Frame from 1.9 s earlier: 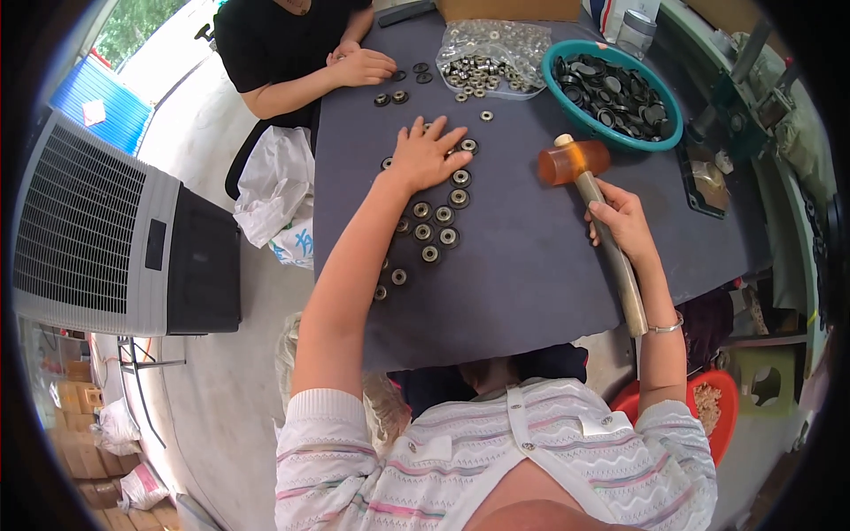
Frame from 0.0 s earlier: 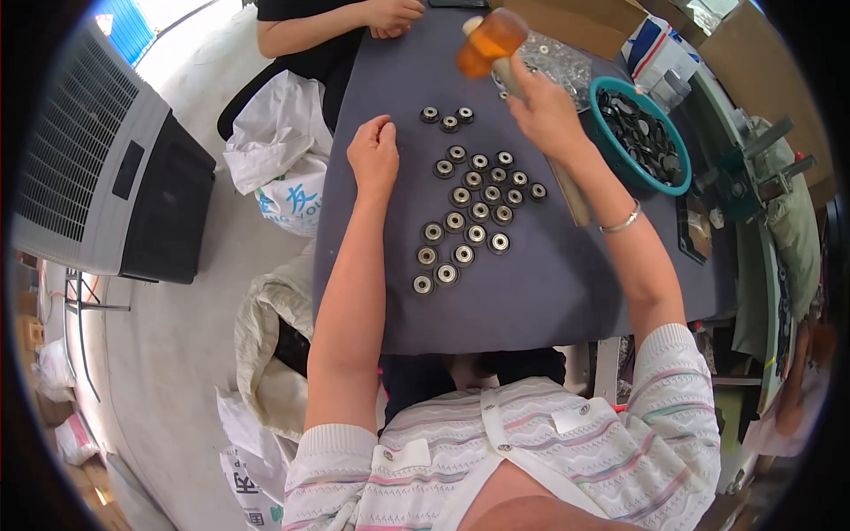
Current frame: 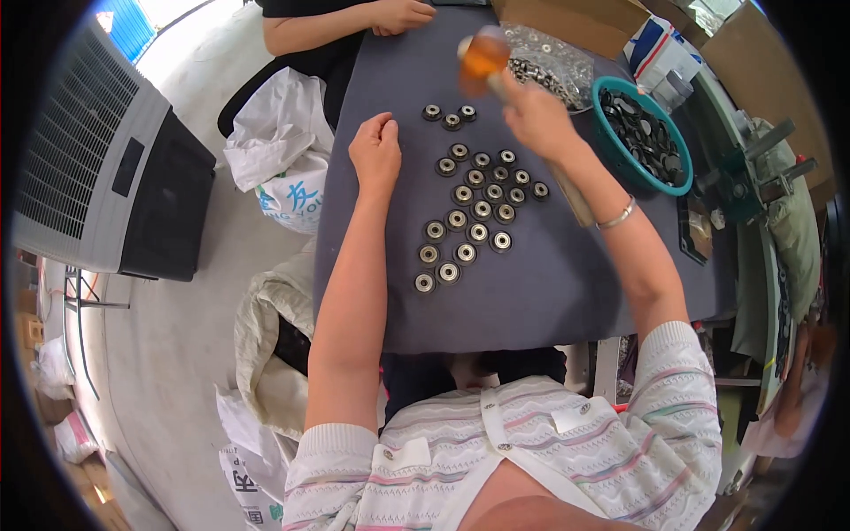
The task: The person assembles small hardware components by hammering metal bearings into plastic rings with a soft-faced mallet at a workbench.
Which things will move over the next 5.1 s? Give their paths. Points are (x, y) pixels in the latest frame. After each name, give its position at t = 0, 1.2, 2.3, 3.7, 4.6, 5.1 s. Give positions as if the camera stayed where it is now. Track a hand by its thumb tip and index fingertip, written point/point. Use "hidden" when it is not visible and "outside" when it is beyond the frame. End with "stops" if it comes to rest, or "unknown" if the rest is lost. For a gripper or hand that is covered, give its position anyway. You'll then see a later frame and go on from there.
orange-headed mallet with wooden handle: (518, 104) (483, 85) (584, 162) (561, 116) (550, 118) (549, 114)
black wheel with metal bearing: (432, 113) (432, 113) (413, 109) (418, 131) stops
left hand: (390, 124)/(390, 118) (380, 116)/(382, 112) (412, 109)/(404, 95) (414, 116)/(407, 121) (421, 129)/(420, 128) (418, 119)/(414, 121)
right hand: (509, 111)/(506, 72) (470, 89)/(463, 44) (584, 169)/(588, 124) (550, 110)/(552, 76) (539, 122)/(543, 85) (538, 115)/(544, 79)

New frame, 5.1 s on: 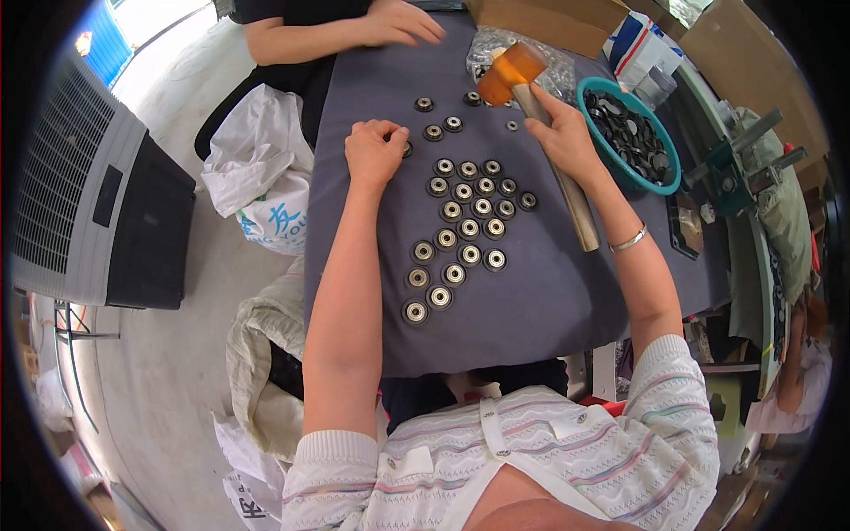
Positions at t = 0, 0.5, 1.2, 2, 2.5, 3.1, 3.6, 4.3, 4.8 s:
orange-headed mallet with wooden handle: (539, 119) (507, 114) (473, 114) (485, 138) (475, 165) (574, 207) stops
black wheel with metal bearing: (453, 123) (453, 123) (453, 123) (453, 123) (453, 123) (453, 123) (468, 103) (471, 142) (473, 182)
black wheel with metal bearing: (424, 104) (424, 104) (424, 104) (424, 104) (424, 104) (424, 104) (409, 120) (385, 150) (389, 176)
left hand: (403, 131)/(398, 133) (402, 133)/(398, 135) (395, 128)/(395, 130) (393, 126)/(393, 127) (362, 109)/(373, 113) (417, 121)/(401, 99) (461, 113)/(458, 95) (439, 172)/(440, 151) (520, 234)/(527, 198)
right hand: (528, 121)/(533, 84) (498, 109)/(492, 84) (464, 109)/(458, 74) (483, 145)/(470, 102) (475, 174)/(463, 128) (563, 208)/(560, 174) (562, 204)/(557, 174) (561, 198)/(551, 177) (561, 196)/(552, 172)

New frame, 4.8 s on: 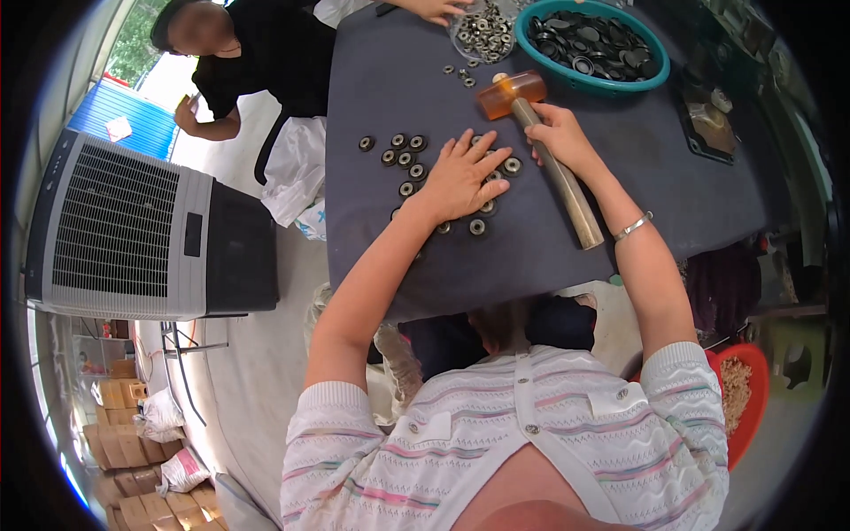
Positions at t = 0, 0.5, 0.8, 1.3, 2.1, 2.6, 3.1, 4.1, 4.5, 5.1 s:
orange-headed mallet with wooden handle: (537, 135) (536, 137) (535, 140) (552, 149) (635, 194) stops
black wheel with metal bearing: (391, 266) (391, 266) (391, 266) (368, 265) (387, 273) (386, 273) (380, 275) (411, 324) (432, 362) (442, 374)
black plastic cap: hidden hidden hidden hidden hidden hidden hidden (458, 325) (458, 350) (461, 365)
left hand: (497, 179)/(498, 143) (408, 162)/(403, 139) (376, 189)/(367, 165) (382, 243)/(376, 232) (403, 262)/(390, 255) (404, 267)/(387, 257) (397, 263)/(387, 251) (419, 305)/(416, 291) (435, 349)/(439, 328) (439, 364)/(450, 344)
right hand: (526, 130)/(517, 110) (527, 128)/(516, 107) (524, 127)/(513, 106) (548, 124)/(542, 110) (609, 78)/(615, 75) (580, 52)/(581, 43) (551, 106)/(547, 111) (465, 327)/(452, 313) (471, 350)/(466, 343) (475, 364)/(475, 357)

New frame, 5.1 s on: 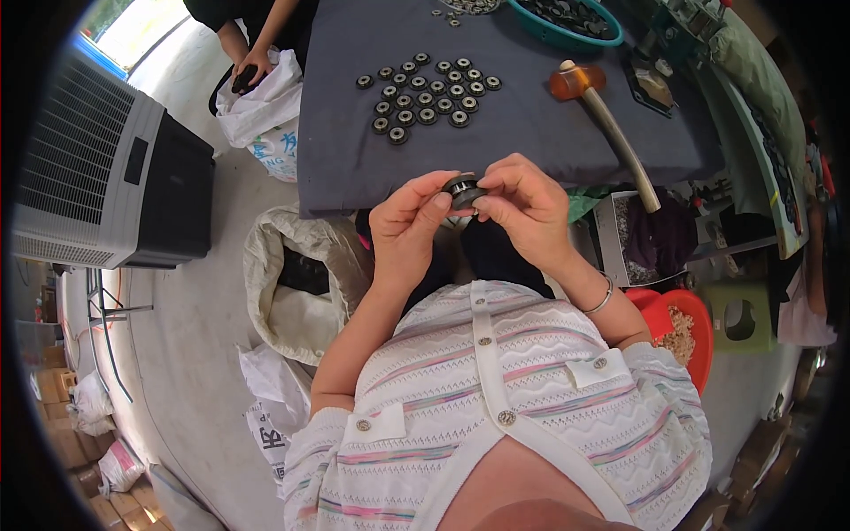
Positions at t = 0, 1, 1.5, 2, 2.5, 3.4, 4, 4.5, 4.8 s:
black wheel with metal bearing: (460, 186) (459, 212) (459, 233) (447, 215) (289, 272) hidden hidden hidden hidden
black wheel with metal bearing: (380, 125) (380, 125) (380, 125) (380, 125) (380, 125) (380, 125) (384, 131) (366, 130) (421, 154)
black plastic cap: (466, 198) (460, 220) (462, 241) (448, 219) (289, 272) hidden hidden hidden hidden
black plastic cap: hidden hidden hidden hidden hidden hidden (513, 112) (515, 114) (446, 163)
left hand: (445, 195)/(457, 174) (461, 230)/(455, 197) (472, 251)/(460, 222) (445, 229)/(442, 215) (278, 262)/(271, 261) (385, 132)/(377, 122) (385, 139)/(374, 127) (373, 134)/(366, 118) (419, 156)/(421, 140)
right hand: (478, 200)/(483, 186) (470, 233)/(469, 201) (469, 250)/(467, 223) (459, 229)/(447, 216) (482, 165)/(471, 158) (554, 18)/(555, 18) (522, 112)/(524, 108) (517, 121)/(516, 108) (456, 169)/(450, 154)

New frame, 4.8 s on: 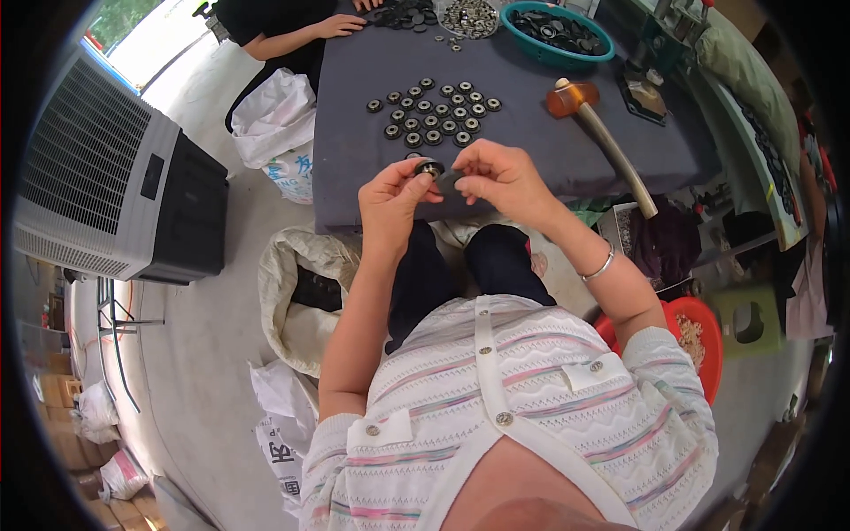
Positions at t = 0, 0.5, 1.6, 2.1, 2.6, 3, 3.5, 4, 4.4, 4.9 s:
black wheel with metal bearing: (428, 170) (451, 187) (430, 228) (401, 240) (417, 262) (405, 239) (394, 248) (304, 279) hidden hidden
black plastic cap: (452, 179) (458, 199) (443, 237) (417, 247) (437, 267) (421, 247) (408, 255) (305, 281) hidden hidden
left hand: (426, 173)/(428, 159) (454, 207)/(452, 178) (448, 242)/(433, 220) (427, 252)/(408, 242) (450, 271)/(417, 274) (430, 251)/(410, 227) (417, 264)/(406, 247) (305, 278)/(311, 288) (347, 196)/(341, 182) (411, 165)/(398, 155)
right hand: (460, 184)/(455, 171) (473, 203)/(471, 184) (454, 252)/(451, 227) (425, 254)/(419, 226) (448, 273)/(436, 254) (434, 248)/(421, 223) (421, 255)/(409, 237) (493, 161)/(482, 148) (572, 46)/(574, 43) (574, 51)/(574, 50)

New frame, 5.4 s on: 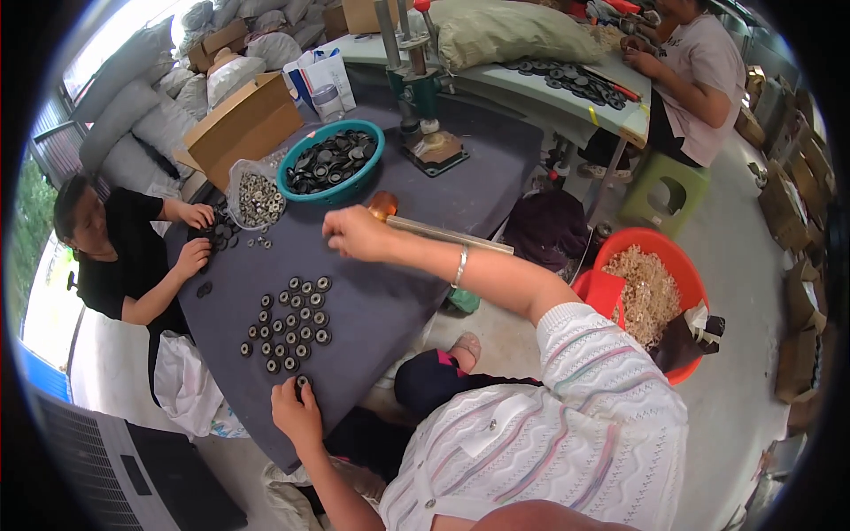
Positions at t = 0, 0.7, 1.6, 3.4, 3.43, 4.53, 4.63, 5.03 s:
orange-headed mallet with wooden handle: (422, 228) (422, 228) (422, 228) (412, 230) (413, 230) (381, 285) (384, 271) (406, 266)
black wheel with metal bearing: (301, 385) (339, 383) (363, 442) (357, 310) stops
black plastic cap: (329, 240) (359, 380) (372, 444) (357, 308) stops
left hand: (304, 386)/(290, 380) (339, 384)/(343, 372) (385, 443)/(367, 431) (324, 366)/(323, 364) (325, 365)/(323, 364) (325, 366)/(324, 366) (325, 366)/(324, 365) (326, 357)/(320, 351)
right hand: (331, 247)/(330, 238) (369, 371)/(357, 367) (383, 437)/(358, 427) (399, 249)/(400, 238) (406, 247)/(405, 236) (422, 302)/(376, 277) (420, 301)/(373, 276) (418, 284)/(392, 248)

